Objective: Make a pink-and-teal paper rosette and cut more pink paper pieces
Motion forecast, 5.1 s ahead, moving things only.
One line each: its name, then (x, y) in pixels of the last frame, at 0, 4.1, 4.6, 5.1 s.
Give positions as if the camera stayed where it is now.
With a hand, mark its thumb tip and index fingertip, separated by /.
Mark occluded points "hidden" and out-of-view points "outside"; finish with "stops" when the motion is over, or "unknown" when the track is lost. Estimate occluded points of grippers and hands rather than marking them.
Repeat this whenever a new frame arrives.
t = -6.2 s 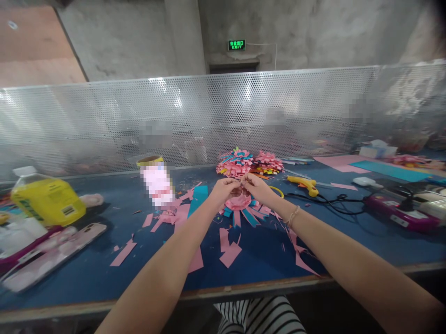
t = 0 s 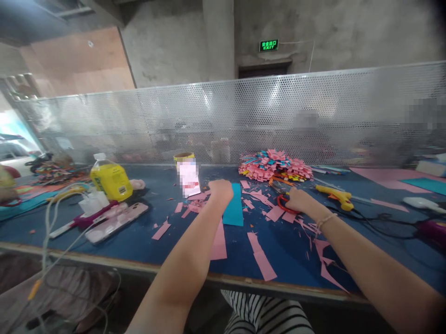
red-and-yellow scissors: (283, 197) hidden hidden (295, 178)
wide pink paper strip: (217, 231) (263, 184) (262, 182) (264, 186)
left hand: (226, 195)/(227, 191) (236, 192)/(240, 192) (243, 189)/(242, 190) (241, 182)/(239, 185)

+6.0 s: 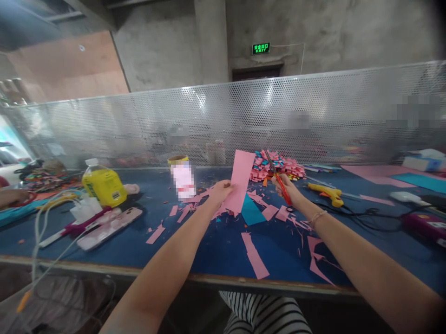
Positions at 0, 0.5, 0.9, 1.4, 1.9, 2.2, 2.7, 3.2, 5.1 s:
red-and-yellow scissors: (280, 184) (272, 186) (272, 186) (269, 188) (248, 217) (241, 232) (238, 250) (271, 178) (251, 184)
wide pink paper strip: (239, 181) (247, 191) (251, 200) (228, 184) (184, 180) (179, 178) (182, 177) (207, 182) (230, 183)
narrow pink paper scrap: (254, 255) (254, 255) (254, 255) (254, 255) (254, 255) (254, 255) (261, 271) hidden hidden
left hand: (237, 186)/(235, 188) (247, 194)/(245, 193) (254, 197)/(253, 199) (226, 178)/(225, 179) (185, 171)/(185, 177) (180, 173)/(179, 177) (182, 173)/(181, 178) (201, 170)/(201, 172) (237, 187)/(241, 185)
right hand: (270, 179)/(276, 181) (264, 181)/(268, 185) (261, 189)/(267, 186) (261, 195)/(267, 191) (256, 246)/(245, 216) (259, 257)/(242, 231) (261, 263)/(243, 248) (266, 190)/(271, 178) (263, 191)/(257, 181)

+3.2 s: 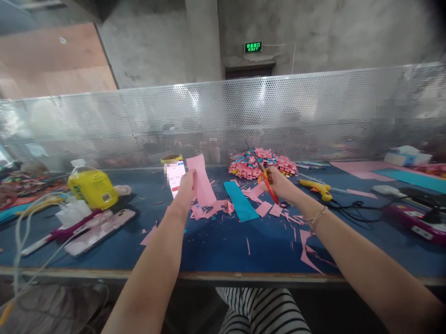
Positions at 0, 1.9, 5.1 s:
red-and-yellow scissors: (265, 176) (247, 182) (247, 210)
wide pink paper strip: (201, 181) (225, 182) hidden
left hand: (195, 170)/(196, 172) (231, 185)/(235, 183) unknown
right hand: (260, 187)/(264, 176) (256, 189)/(251, 179) (347, 173)/(350, 175)

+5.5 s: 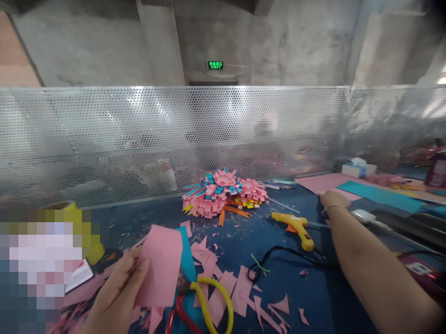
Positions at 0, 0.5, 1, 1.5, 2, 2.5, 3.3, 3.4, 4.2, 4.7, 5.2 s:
wide pink paper strip: (160, 265) (154, 262) (148, 260) hidden hidden hidden hidden hidden outside stops
large pink paper sheet: (325, 185) (318, 179) (268, 152) (171, 246) (177, 245) (182, 235) (201, 244) (197, 248) (187, 247) (195, 266) (198, 267)
right hand: (322, 195)/(325, 196) (327, 187)/(325, 188) (271, 156)/(265, 161) (188, 302)/(186, 297) (236, 241)/(230, 241) (240, 226)/(245, 212) (243, 234)/(234, 228) (230, 245)/(220, 227) (186, 317)/(175, 268) (215, 270)/(220, 231) (207, 281)/(216, 241)

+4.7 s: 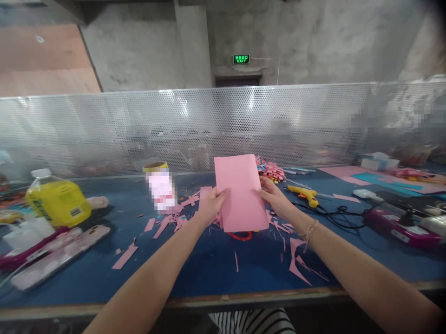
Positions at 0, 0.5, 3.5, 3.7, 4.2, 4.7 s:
large pink paper sheet: (240, 193) (243, 193) (243, 197) (245, 201) (244, 205) (242, 206)
right hand: (254, 191)/(254, 178) (250, 194)/(252, 183) (261, 183)/(257, 185) (264, 180)/(262, 181) (268, 177)/(275, 184) (271, 175)/(271, 181)

